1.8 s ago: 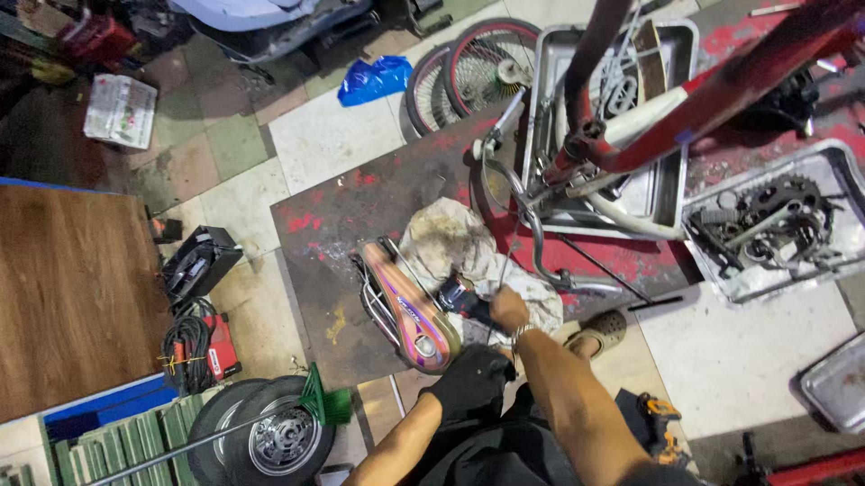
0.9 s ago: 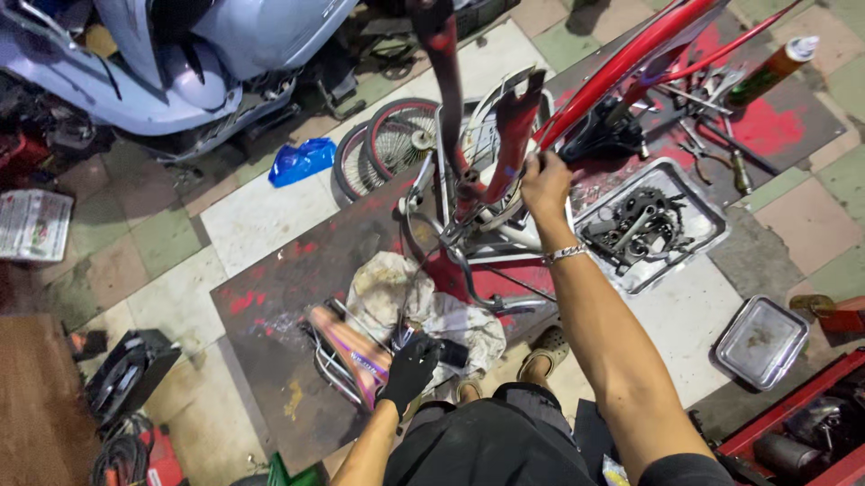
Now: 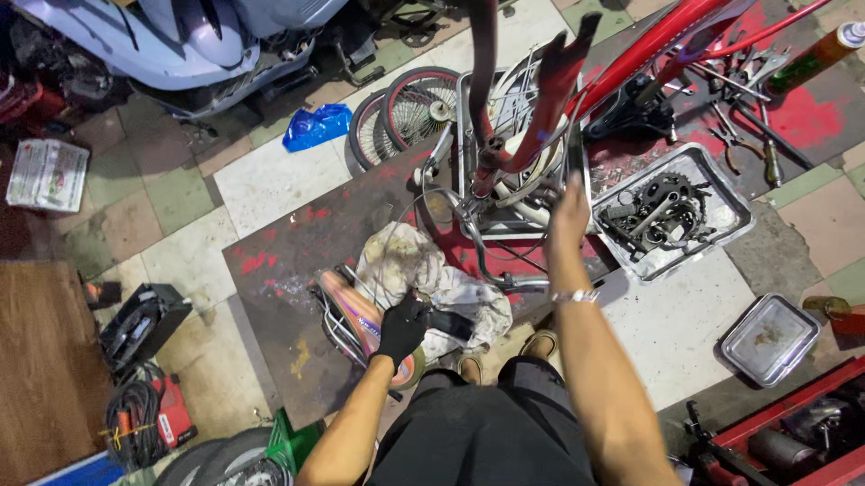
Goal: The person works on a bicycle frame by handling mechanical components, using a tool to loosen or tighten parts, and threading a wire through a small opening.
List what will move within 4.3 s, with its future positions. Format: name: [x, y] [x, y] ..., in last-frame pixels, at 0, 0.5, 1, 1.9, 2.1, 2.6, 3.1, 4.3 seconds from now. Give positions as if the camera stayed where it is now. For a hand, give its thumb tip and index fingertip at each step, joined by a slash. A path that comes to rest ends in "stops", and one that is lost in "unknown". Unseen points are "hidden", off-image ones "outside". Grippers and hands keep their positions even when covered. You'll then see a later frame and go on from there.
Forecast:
thin steel brake wire: [392, 257] [401, 264] [396, 264] [431, 324] [439, 321] [442, 346] [446, 376] [486, 363]
grey cable housing: [541, 223] [518, 233] [527, 229] [531, 289] [577, 279] hidden hidden [531, 327]
left hand: [425, 314]/[425, 306] [437, 312]/[436, 311] [429, 317]/[431, 315] [403, 322]/[400, 319] [412, 334]/[411, 335] [377, 342]/[377, 346] [380, 325]/[395, 307] [424, 269]/[413, 263]
right hand: [577, 181]/[562, 184] [495, 266]/[491, 275] [486, 260]/[484, 264] [537, 276]/[531, 285] [609, 242]/[599, 248] [621, 172]/[637, 164] [437, 337]/[439, 341] [552, 358]/[539, 366]

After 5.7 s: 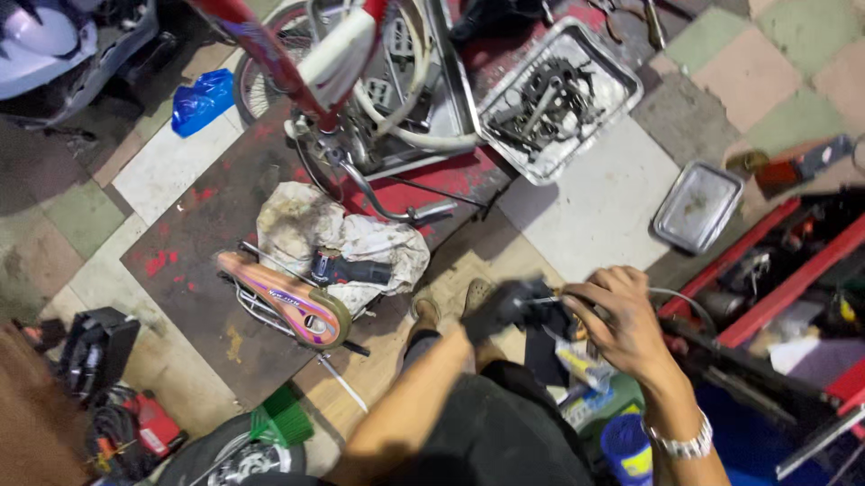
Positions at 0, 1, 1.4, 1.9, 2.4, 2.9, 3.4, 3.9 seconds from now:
thin steel brake wire: [543, 300] [532, 457] [473, 464] outside outside [376, 477] [407, 417] [502, 403]
grey cable housing: [683, 300] [571, 322] [592, 333] [588, 354] [568, 343] [585, 316] [603, 325] [554, 343]
left hand: [543, 292]/[547, 311] outside outside [332, 441]/[316, 434] [523, 409]/[515, 414] [450, 464]/[428, 455] [301, 446]/[295, 423] [505, 436]/[487, 427]
right hand: [568, 303]/[568, 291] [566, 389]/[570, 391] [582, 380]/[587, 378] [583, 386]/[574, 383] [547, 372]/[536, 369] [573, 324]/[566, 324] [586, 337]/[577, 336] [534, 367]/[522, 364]

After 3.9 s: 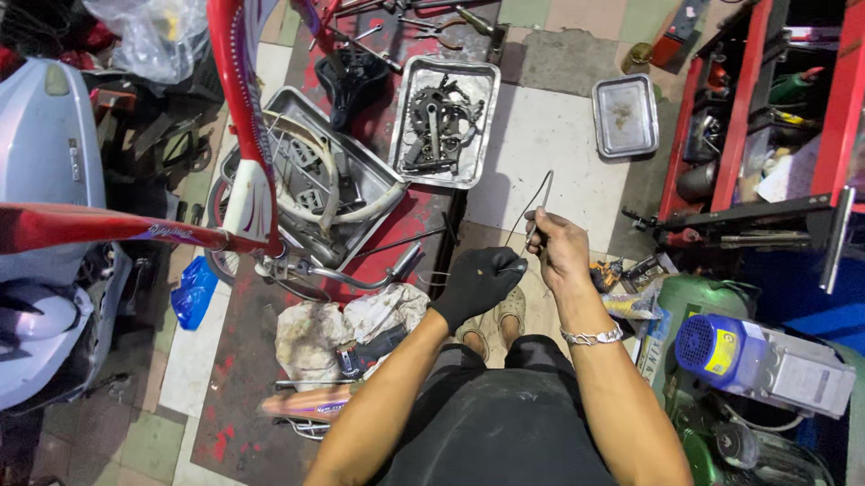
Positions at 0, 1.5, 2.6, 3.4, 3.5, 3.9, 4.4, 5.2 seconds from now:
thin steel brake wire: [520, 251] [526, 249] [434, 273] [557, 196] [606, 180] [601, 217] [575, 219] outside
grey cable housing: [547, 178] [544, 215] [533, 229] [660, 112] [687, 82] [621, 127] [578, 100] [578, 100]
left hand: [525, 267]/[510, 272] [502, 291]/[495, 269] [507, 302]/[503, 298] [560, 234]/[542, 239] [576, 220]/[557, 228] [614, 176]/[596, 192] [610, 140]/[597, 151] outside
right hand: [540, 210]/[530, 216] [534, 261]/[526, 266] [566, 288]/[562, 299] [675, 187]/[651, 188] [698, 170]/[671, 171] [634, 185]/[624, 191] [651, 171]/[643, 174] outside

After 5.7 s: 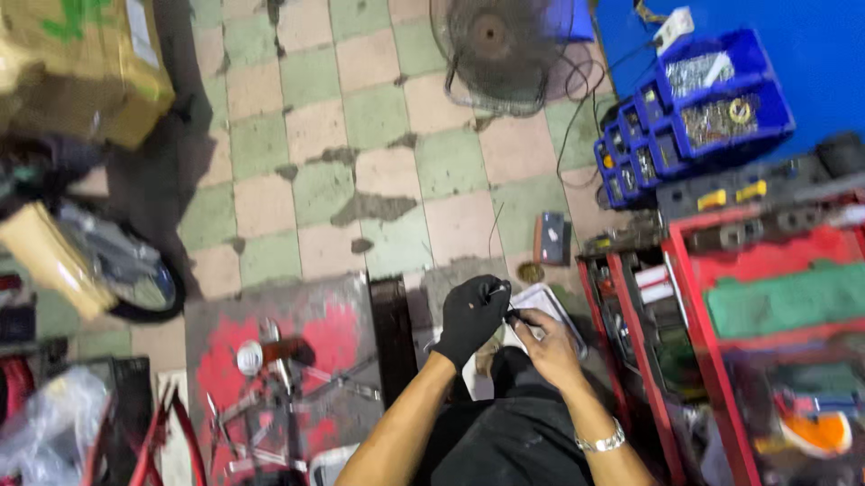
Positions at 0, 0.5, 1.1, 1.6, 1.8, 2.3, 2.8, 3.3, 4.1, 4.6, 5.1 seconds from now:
thin steel brake wire: [503, 304] [519, 233] [447, 183] [447, 166] [447, 160] [359, 178] [232, 182] [274, 147] [292, 190] [278, 169] [266, 168]
small black bottle: hidden hidden [548, 69] [563, 156] [518, 151] [383, 137] [255, 187] [241, 194] [228, 201] [234, 199] [226, 198]
black bottle cap: hidden hidden hidden [569, 153] [522, 152] [379, 149] [243, 182] hidden hidden hidden hidden
left hand: [507, 285]/[502, 295] [503, 102]/[519, 110] [500, 115]/[496, 117] [551, 179]/[553, 170] [519, 142]/[529, 142] [372, 132]/[389, 135] [267, 175]/[260, 197] [232, 178]/[221, 185] [204, 185]/[220, 198] [224, 176]/[226, 184] [198, 183]/[209, 190]
right hand: [514, 318]/[514, 307] [568, 111]/[562, 123] [480, 157]/[481, 161] [435, 211]/[439, 215] [431, 175]/[425, 175] [345, 175]/[346, 172] [242, 170]/[241, 162] [233, 184]/[254, 179] [230, 186]/[243, 192] [236, 191]/[244, 190] [237, 190]/[245, 190]

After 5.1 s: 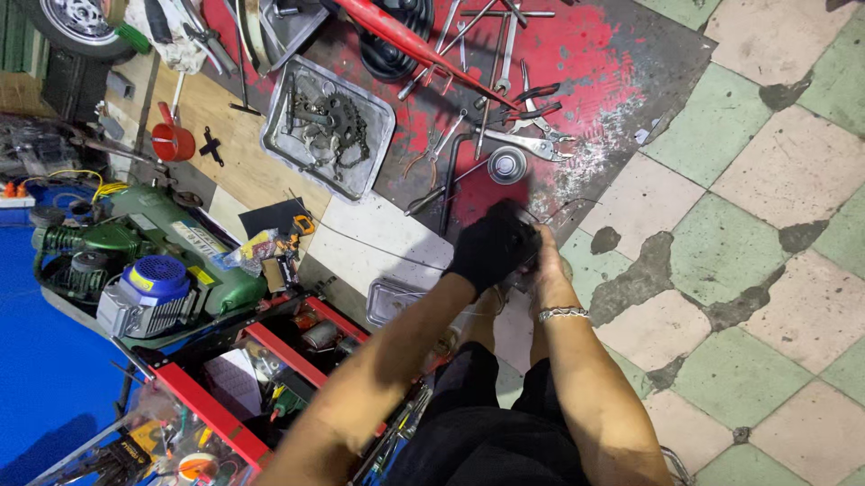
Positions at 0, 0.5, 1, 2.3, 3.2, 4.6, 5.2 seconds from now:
thin steel brake wire: [507, 290] [493, 280] [509, 316] [503, 413] [479, 388] [571, 302] [548, 332]
black bottle cap: hidden hidden [452, 208] [459, 239] stops
left hand: [527, 246]/[518, 237] [495, 248]/[484, 253] [462, 203]/[458, 204] [466, 323]/[475, 320] [382, 295]/[397, 294] [578, 299]/[587, 306] [533, 252]/[539, 268]
right hand: [541, 223]/[526, 234] [536, 219]/[526, 230] [562, 232]/[540, 246] [493, 345]/[495, 342] [535, 353]/[548, 352] [539, 233]/[531, 240] [551, 316]/[553, 307]

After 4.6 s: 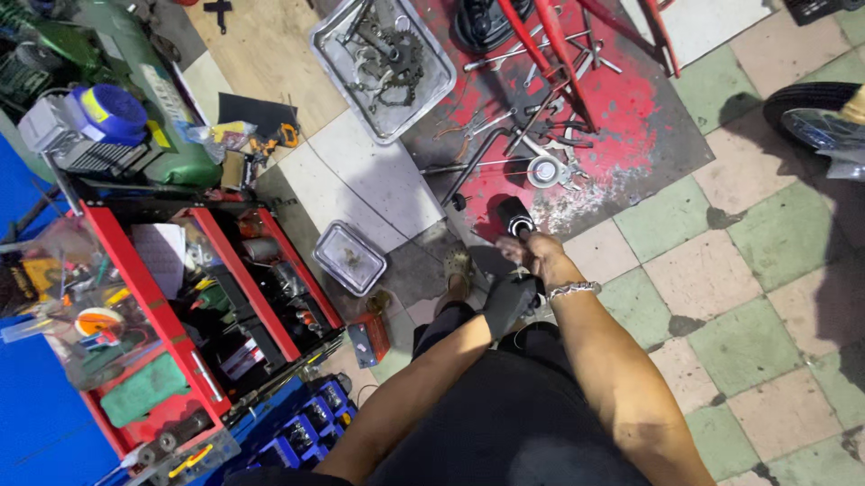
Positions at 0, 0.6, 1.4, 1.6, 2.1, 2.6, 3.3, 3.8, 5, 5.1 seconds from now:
thin steel brake wire: [530, 290] [518, 303] [531, 263] [524, 255] [523, 306] [521, 304] [529, 260] [506, 262] [528, 230] [529, 241]
left hand: [544, 288]/[547, 296] [524, 239]/[523, 253] [522, 226]/[521, 243] [514, 233]/[515, 250] [535, 278]/[545, 282] [530, 259]/[520, 253] [523, 237]/[526, 246] [470, 257]/[459, 248] [510, 232]/[512, 220] [511, 230]/[510, 220]
right hand: [526, 227]/[515, 231] [543, 287]/[542, 282] [522, 255]/[528, 256] [523, 240]/[529, 242] [530, 223]/[526, 230] [529, 221]/[524, 229] [529, 259]/[529, 262] [530, 236]/[538, 234] [533, 232]/[545, 231] [541, 240]/[547, 239]

